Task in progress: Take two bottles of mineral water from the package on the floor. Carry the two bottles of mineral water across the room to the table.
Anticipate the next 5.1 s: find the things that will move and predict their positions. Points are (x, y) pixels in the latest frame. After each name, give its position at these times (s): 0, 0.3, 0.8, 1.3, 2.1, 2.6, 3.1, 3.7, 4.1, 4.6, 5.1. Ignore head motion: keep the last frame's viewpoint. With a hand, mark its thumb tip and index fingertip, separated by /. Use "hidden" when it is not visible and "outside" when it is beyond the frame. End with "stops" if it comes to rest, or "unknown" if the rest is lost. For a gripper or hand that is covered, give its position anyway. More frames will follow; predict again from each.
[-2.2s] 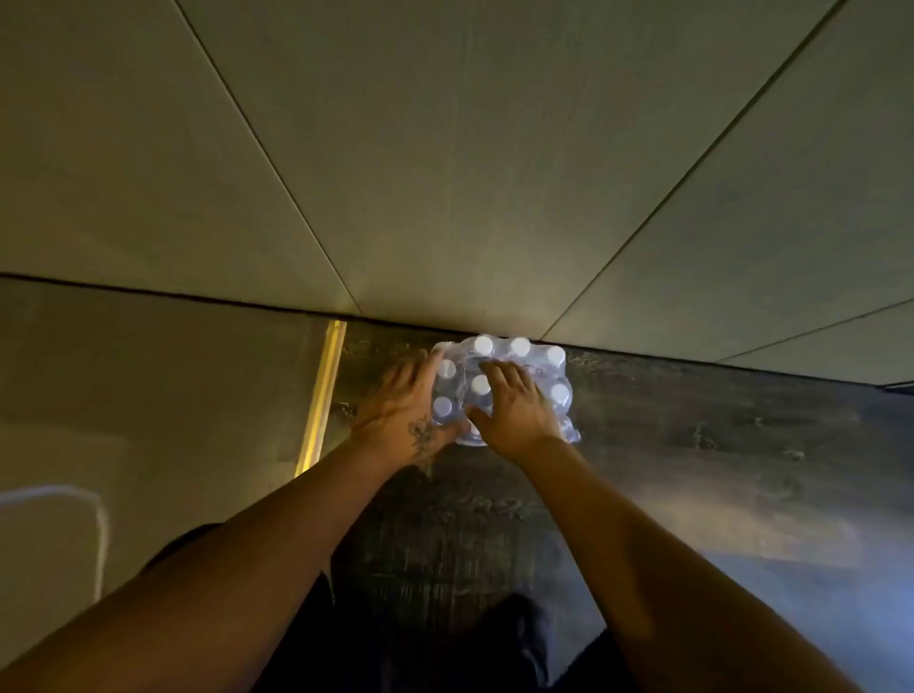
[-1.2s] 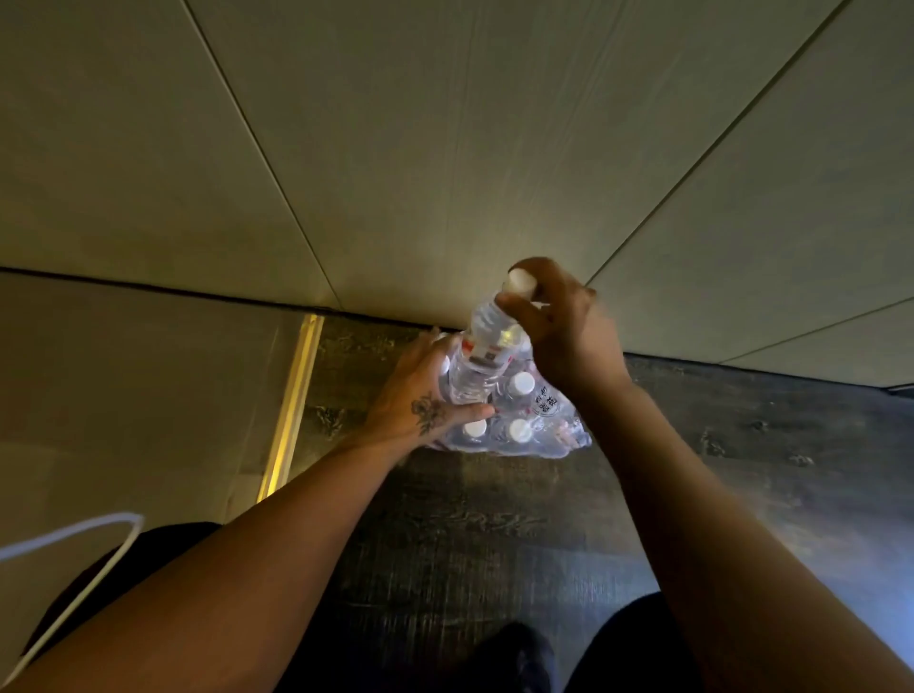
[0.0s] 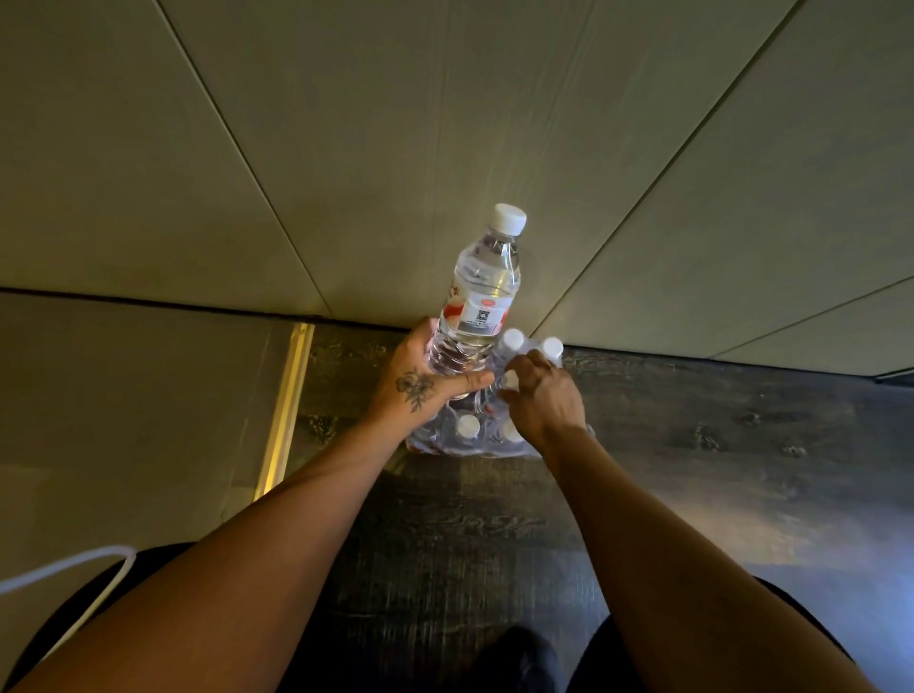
clear water bottle with red and white label: (476, 306) (468, 294) (468, 289) (467, 282) (465, 277) (457, 263) (406, 213) hidden hidden hidden hidden
clear water bottle with red and white label: (510, 386) (502, 358) (522, 306) (517, 298) (522, 303) (554, 256) (611, 210) hidden hidden hidden hidden
left hand: (497, 377)/(467, 337) (487, 363)/(457, 322) (492, 367)/(464, 313) (493, 356)/(466, 301) (498, 354)/(471, 293) (496, 352)/(461, 303) (458, 339)/(428, 291) unknown
right hand: (506, 382)/(510, 368) (514, 319)/(525, 302) (545, 246)/(553, 215) (536, 255)/(546, 221) (474, 345)/(498, 309) (521, 349)/(539, 308) (549, 333)/(552, 292) unknown

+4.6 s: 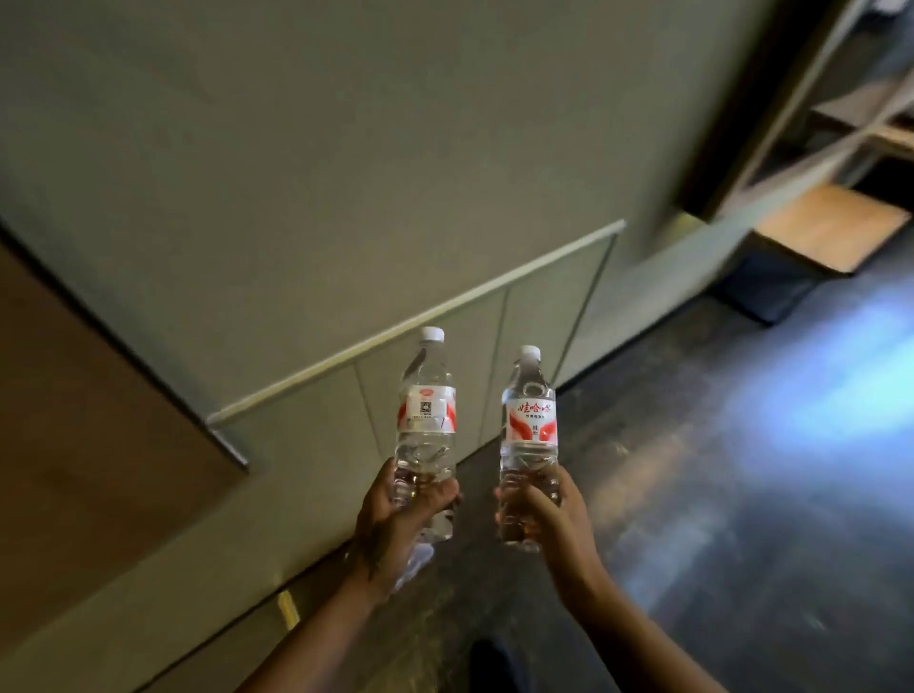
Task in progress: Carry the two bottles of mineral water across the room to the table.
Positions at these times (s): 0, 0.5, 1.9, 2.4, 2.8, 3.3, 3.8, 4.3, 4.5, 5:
clear water bottle with red and white label: (426, 432) (714, 560) outside outside outside outside outside outside outside outside
clear water bottle with red and white label: (528, 443) (842, 676) outside outside outside outside outside outside outside outside
left hand: (456, 494)/(436, 458) (733, 661)/(689, 593) outside outside outside outside outside outside outside outside
right hand: (508, 497)/(516, 464) outside/(783, 680) outside outside outside outside outside outside outside outside

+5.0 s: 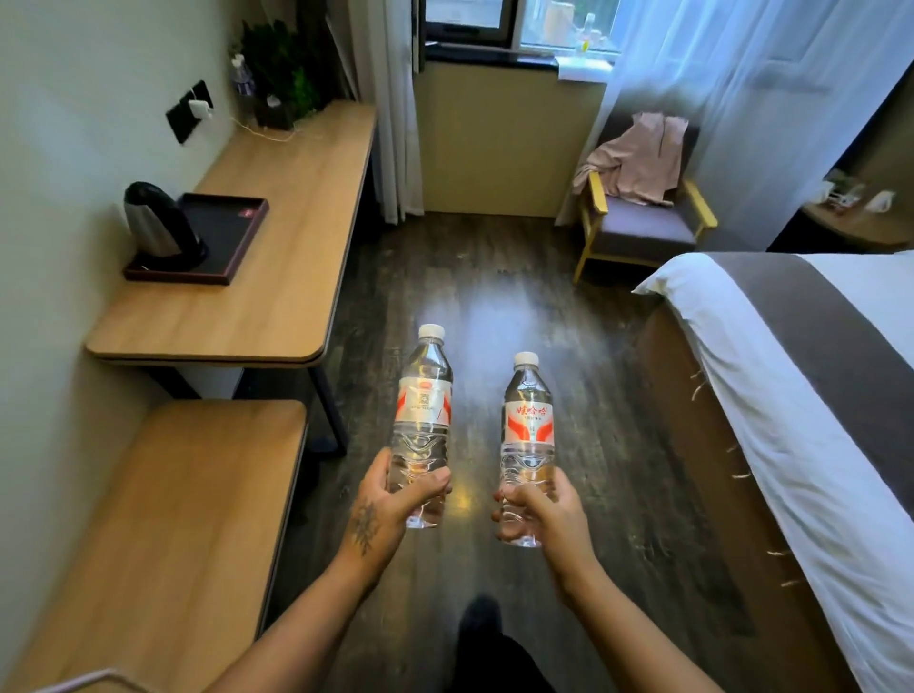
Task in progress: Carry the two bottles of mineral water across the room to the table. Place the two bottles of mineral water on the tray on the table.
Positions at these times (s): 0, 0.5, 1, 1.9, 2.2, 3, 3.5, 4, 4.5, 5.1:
clear water bottle with red and white label: (421, 423) (439, 252) (427, 172) (435, 91) (442, 81) (373, 74) (332, 108) (289, 118) (233, 118) (218, 124)
clear water bottle with red and white label: (527, 444) (507, 271) (484, 185) (475, 108) (479, 93) (398, 91) (344, 111) (305, 119) (257, 117) (236, 119)
left hand: (444, 475)/(423, 448) (457, 275)/(439, 278) (441, 184)/(429, 195) (448, 97)/(438, 111) (453, 86)/(444, 100) (394, 77)/(380, 90) (363, 104)/(340, 124) (322, 107)/(296, 140) (264, 107)/(246, 138) (248, 112)/(232, 141)
right hand: (507, 499)/(515, 478) (496, 293)/(500, 299) (473, 199)/(478, 211) (467, 114)/(471, 128) (472, 95)/(475, 112) (402, 100)/(401, 108) (364, 117)/(354, 131) (325, 125)/(316, 137) (277, 124)/(269, 136) (257, 123)/(249, 135)

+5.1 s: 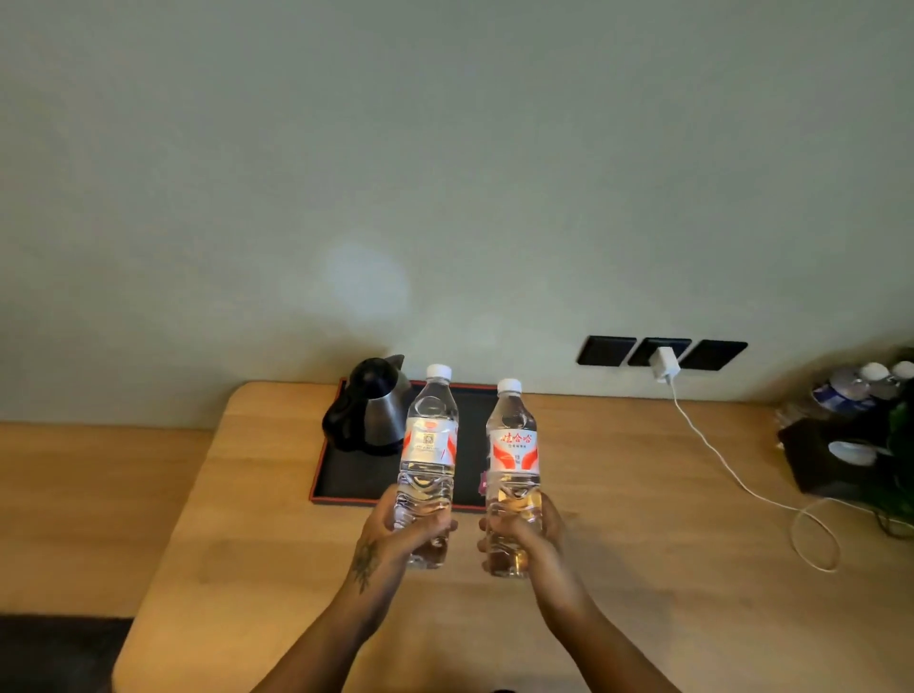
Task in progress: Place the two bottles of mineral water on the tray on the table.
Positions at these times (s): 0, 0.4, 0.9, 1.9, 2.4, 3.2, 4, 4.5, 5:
clear water bottle with red and white label: (428, 462) (440, 420) (462, 380) (471, 388) (472, 384) (472, 377) stops
clear water bottle with red and white label: (513, 472) (513, 426) (516, 385) (508, 391) (507, 383) stops
left hand: (454, 522)/(436, 485) (458, 456)/(443, 438) (475, 421)/(464, 394) (478, 415)/(471, 382) (483, 408)/(466, 369) (488, 363)/(472, 346) (485, 385)/(477, 355) (487, 388)/(476, 357) (484, 386)/(466, 348)
right hand: (493, 526)/(501, 500) (498, 477)/(505, 448) (495, 421)/(508, 385) (491, 416)/(504, 387) (494, 406)/(510, 369) (504, 367)/(506, 352) (500, 375)/(510, 349) (502, 377)/(512, 351) (503, 388)/(529, 342)

